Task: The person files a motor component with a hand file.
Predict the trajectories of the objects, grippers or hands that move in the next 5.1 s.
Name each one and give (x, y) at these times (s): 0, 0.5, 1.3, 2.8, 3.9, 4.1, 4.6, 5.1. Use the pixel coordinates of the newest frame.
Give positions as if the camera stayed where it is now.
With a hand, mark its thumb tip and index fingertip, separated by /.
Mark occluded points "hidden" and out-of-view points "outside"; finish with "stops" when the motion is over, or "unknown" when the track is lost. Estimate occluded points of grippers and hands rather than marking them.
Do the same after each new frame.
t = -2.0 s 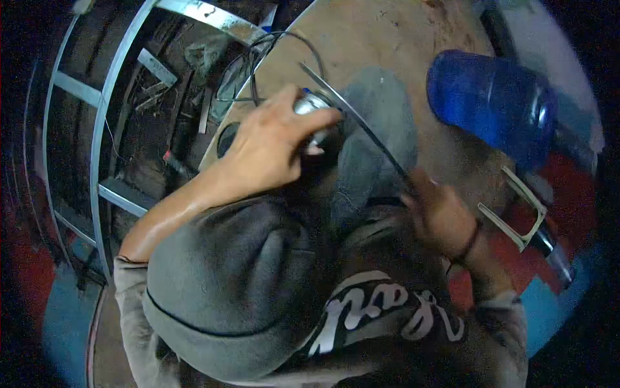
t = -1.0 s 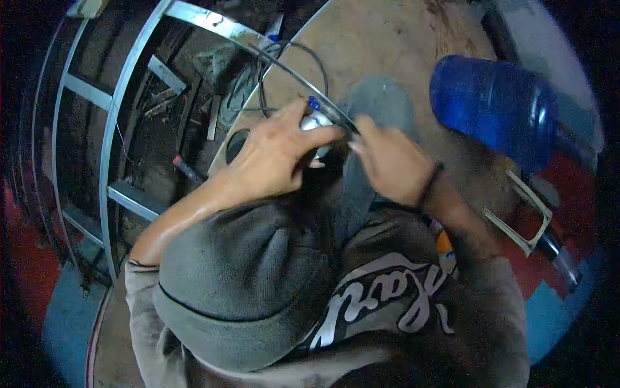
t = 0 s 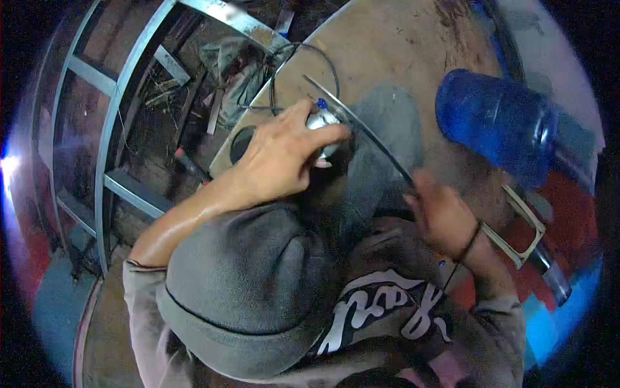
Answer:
long flat metal file with handle: (370, 134) (392, 149) (369, 131) (388, 146) (335, 98) (377, 139) (347, 103) (322, 94)
left hand: (312, 160)/(343, 132) (314, 158)/(345, 133) (313, 161)/(345, 140) (315, 163)/(343, 139) (323, 163)/(354, 137) (317, 154)/(340, 128) (320, 146)/(344, 119) (307, 147)/(333, 119)
right hand: (409, 203)/(414, 183) (424, 208)/(424, 187) (410, 194)/(413, 183) (445, 228)/(433, 177) (380, 157)/(356, 110) (399, 205)/(376, 156) (377, 178)/(364, 121) (368, 154)/(340, 95)

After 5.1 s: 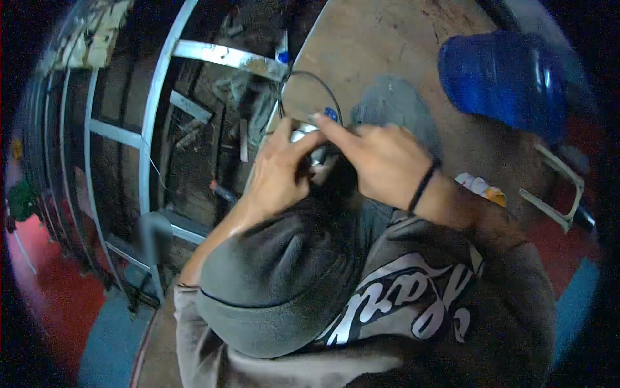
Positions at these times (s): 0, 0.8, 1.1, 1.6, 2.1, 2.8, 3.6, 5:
long flat metal file with handle: (305, 116) (304, 113) (350, 138) (304, 107) (287, 98) (272, 69) (269, 82) (244, 76)
silver cylindrical motor component: (310, 145) (310, 149) (297, 142) (313, 144) (299, 135) (308, 153) (312, 153) (291, 136)
left hand: (310, 163)/(323, 134) (311, 168)/(328, 141) (298, 163)/(312, 134) (307, 164)/(332, 135) (302, 158)/(321, 125) (305, 179)/(328, 155) (322, 183)/(329, 149) (319, 158)/(274, 103)
right hand: (362, 158)/(319, 114) (370, 167)/(330, 126) (420, 203)/(388, 160) (363, 154)/(323, 118) (345, 148)/(312, 111) (327, 131)/(317, 117) (330, 145)/(320, 125) (311, 129)/(292, 102)

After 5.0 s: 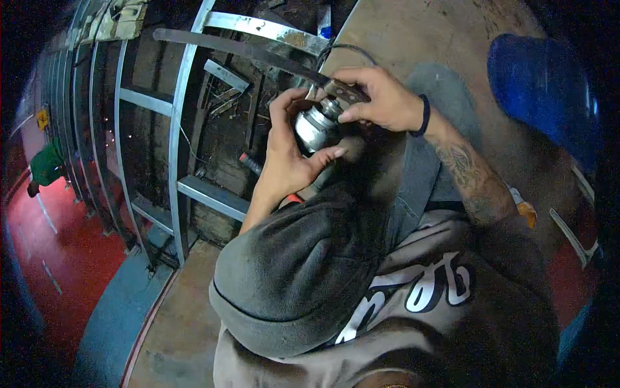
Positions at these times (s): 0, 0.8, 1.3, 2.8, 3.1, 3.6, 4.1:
long flat metal file with handle: (271, 58) (283, 56) (284, 53) (310, 91) (340, 112) (330, 109) (332, 113)
silver cylindrical motor component: (318, 126) (311, 127) (311, 124) (307, 120) (298, 117) (291, 113) (292, 112)
left hand: (345, 153)/(302, 90) (335, 147)/(296, 92) (335, 142)/(299, 92) (324, 128)/(299, 100) (316, 119)/(293, 97) (309, 114)/(284, 94) (309, 113)/(286, 91)
right hand: (340, 121)/(323, 89) (331, 124)/(321, 99) (330, 122)/(322, 97) (374, 149)/(362, 116) (400, 174)/(390, 142) (400, 173)/(375, 133) (402, 176)/(371, 138)

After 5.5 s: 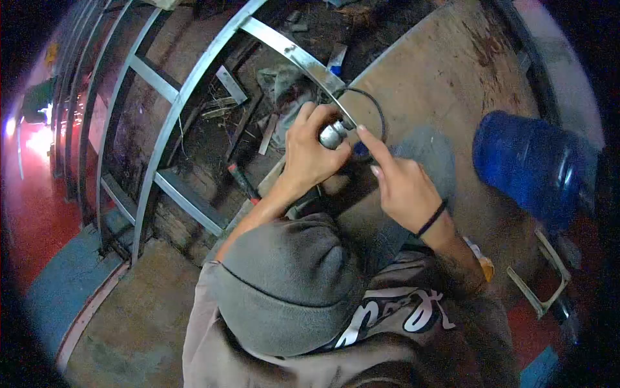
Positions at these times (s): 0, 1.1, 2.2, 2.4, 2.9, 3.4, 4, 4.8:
long flat metal file with handle: (343, 109) (378, 145) (361, 125) (363, 127) (362, 116) (371, 133) (360, 110) (376, 148)
silver cylindrical motor component: (333, 135) (337, 130) (340, 131) (340, 131) (348, 140) (350, 147) (354, 144) (339, 135)
left hand: (344, 138)/(339, 112) (347, 134)/(341, 113) (348, 135)/(340, 112) (349, 136)/(341, 113) (357, 142)/(352, 119) (357, 146)/(354, 124) (362, 146)/(360, 124) (351, 138)/(344, 115)
right hand: (378, 170)/(365, 128) (411, 207)/(404, 169) (392, 182)/(384, 144) (394, 188)/(386, 149) (395, 182)/(388, 143) (399, 197)/(392, 160) (387, 170)/(380, 132) (407, 225)/(398, 190)

